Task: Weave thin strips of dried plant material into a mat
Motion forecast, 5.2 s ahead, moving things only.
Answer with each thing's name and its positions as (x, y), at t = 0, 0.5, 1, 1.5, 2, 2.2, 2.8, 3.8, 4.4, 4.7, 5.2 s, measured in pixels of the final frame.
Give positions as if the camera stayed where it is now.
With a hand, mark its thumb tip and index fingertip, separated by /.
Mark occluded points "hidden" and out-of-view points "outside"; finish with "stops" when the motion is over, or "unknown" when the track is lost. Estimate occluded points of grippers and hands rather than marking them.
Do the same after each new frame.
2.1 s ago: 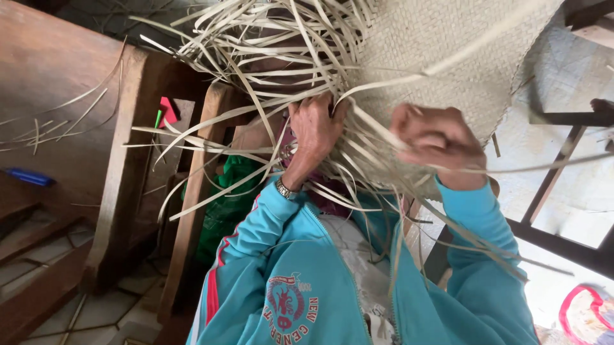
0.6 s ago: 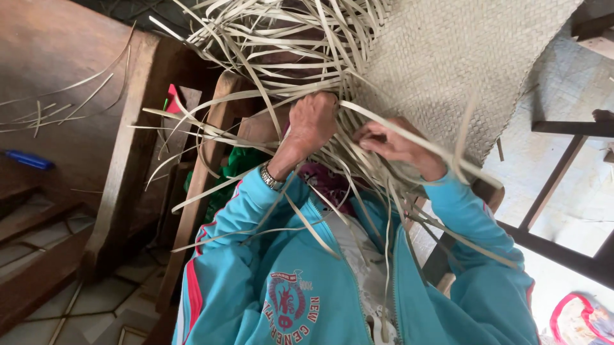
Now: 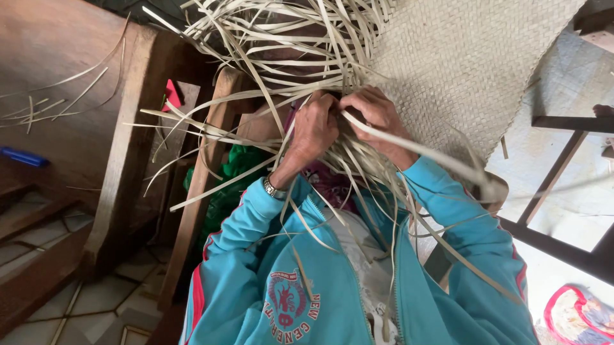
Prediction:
partly woven straw mat with loose strips: (374, 74) (374, 75) (376, 77) (381, 78) (382, 64) (383, 55) (378, 63) (382, 48) (383, 59) stops
left hand: (330, 120)/(336, 111) (334, 107)/(339, 107) (341, 116)/(338, 113) (344, 117)/(343, 112) (340, 124)/(339, 117) (343, 122)/(338, 114) (344, 113)/(338, 112) (354, 115)/(349, 109) stops
right hand: (345, 110)/(337, 106) (352, 112)/(349, 111) (351, 124)/(350, 121) (359, 122)/(354, 123) (352, 95)/(352, 100) (363, 73)/(364, 79) (354, 118)/(356, 121) (360, 74)/(360, 70) (381, 106)/(374, 117) (369, 117)/(367, 124) (372, 73)/(369, 76)

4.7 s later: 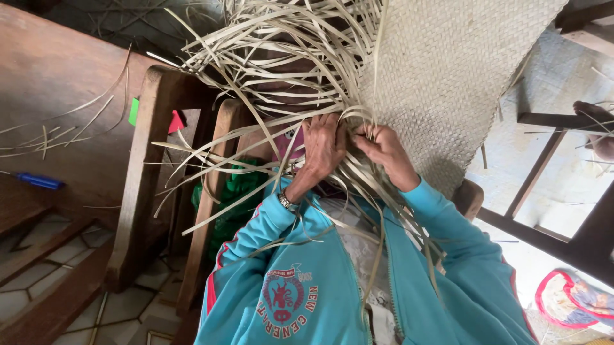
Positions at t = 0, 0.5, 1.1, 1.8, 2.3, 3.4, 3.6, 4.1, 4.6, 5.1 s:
left hand: (343, 130)/(340, 127) (344, 133)/(338, 131) (346, 126)/(340, 127) (346, 120)/(337, 127) (345, 124)/(340, 111) (345, 123)/(336, 110) (347, 114)/(330, 104) (371, 125)/(365, 118) (342, 134)/(342, 135) (302, 150)/(302, 152)
right hand: (355, 142)/(354, 147) (355, 108)/(353, 109) (355, 131)/(360, 126) (577, 64)/(525, 134) (350, 119)/(352, 112) (345, 122)/(349, 109) (354, 122)/(361, 114) (388, 94)/(387, 96) (372, 104)/(370, 106) (385, 103)/(369, 104)

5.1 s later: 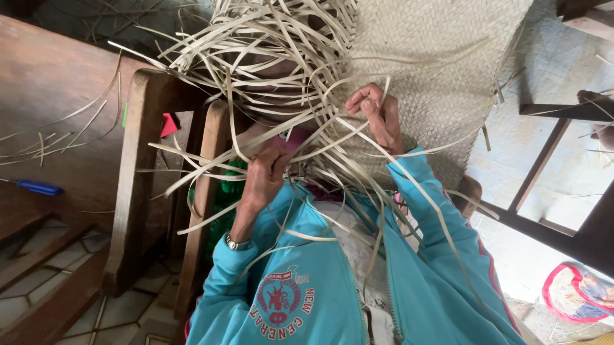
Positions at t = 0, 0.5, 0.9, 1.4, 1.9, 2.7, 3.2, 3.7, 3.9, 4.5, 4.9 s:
left hand: (291, 157)/(291, 158) (323, 137)/(310, 134) (320, 131)/(315, 133) (315, 132)/(318, 131) (312, 133)/(315, 127) (323, 129)/(317, 129) (327, 132)/(326, 126) (332, 143)/(334, 128) (332, 143)/(324, 121) (325, 128)/(326, 128) (328, 127)/(327, 130)
right hand: (364, 100)/(351, 103) (389, 87)/(347, 103) (392, 72)/(358, 93) (326, 132)/(321, 127) (324, 125)/(316, 116) (332, 140)/(327, 139) (332, 142)/(330, 134) (333, 127)/(334, 131) (330, 118)/(332, 122) (339, 139)/(335, 139) (342, 139)/(345, 141)

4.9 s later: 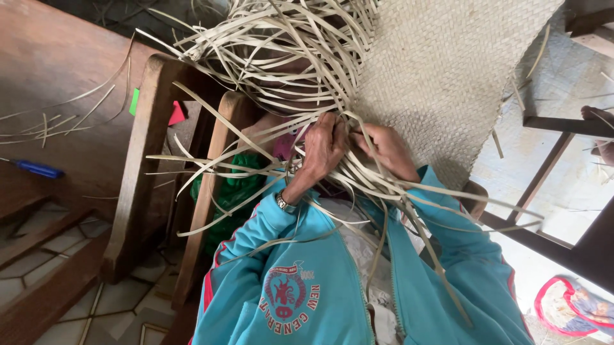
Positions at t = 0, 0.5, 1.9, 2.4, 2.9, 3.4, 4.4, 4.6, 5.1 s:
partly woven straw mat with loose strips: (366, 88) (363, 89) (368, 85) (367, 81) (368, 78) (367, 78) (369, 77) (368, 76) (363, 76)
left hand: (341, 126)/(339, 129) (348, 134)/(341, 129) (345, 134)/(345, 126) (351, 135)/(349, 124) (348, 122)/(348, 117) (343, 117)/(342, 121) (351, 116)/(342, 115) (350, 113)/(341, 117) (338, 122)/(324, 127)
right hand: (355, 139)/(357, 140) (352, 108)/(347, 113) (356, 129)/(357, 130) (361, 116)/(356, 112) (368, 130)/(363, 118) (520, 136)/(496, 140) (356, 124)/(361, 118) (408, 137)/(416, 142) (359, 107)/(358, 103)

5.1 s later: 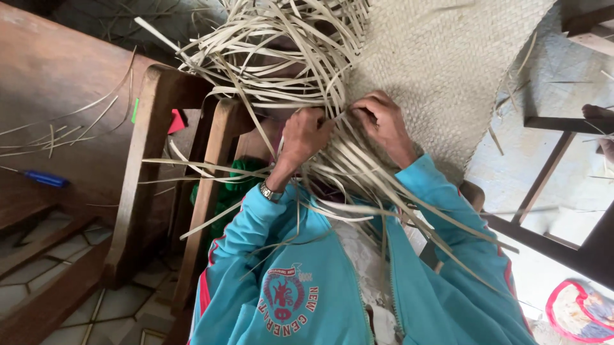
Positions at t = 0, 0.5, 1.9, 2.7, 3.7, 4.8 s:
left hand: (334, 125)/(321, 130) (329, 123)/(325, 126) (329, 121)/(330, 122) (338, 126)/(330, 125) (337, 121)/(333, 120) (340, 125)/(336, 122)
right hand: (354, 109)/(352, 105) (357, 106)/(356, 104) (344, 139)/(341, 127) (343, 92)/(334, 107) (340, 139)/(340, 137) (346, 107)/(343, 102)

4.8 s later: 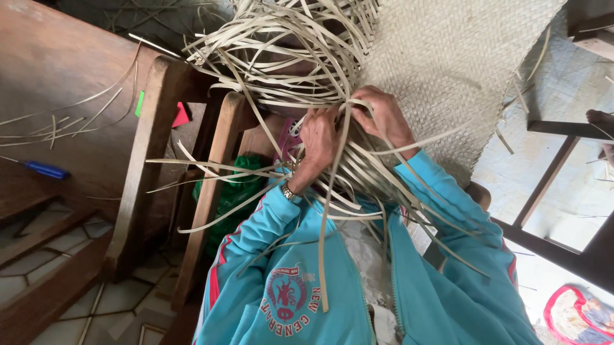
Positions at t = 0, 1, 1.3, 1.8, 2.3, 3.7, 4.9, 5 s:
left hand: (344, 126)/(340, 122) (342, 124)/(338, 120) (348, 119)/(343, 118) (350, 128)/(343, 120) (351, 119)/(345, 115) (358, 114)/(349, 114) (346, 110)/(344, 109) (351, 105)/(336, 115)
right hand: (351, 107)/(347, 102) (377, 113)/(371, 114) (355, 126)/(356, 120) (354, 108)/(355, 112) (355, 107)/(350, 107) (356, 111)/(354, 99) (442, 138)/(436, 159) (401, 142)/(399, 146)

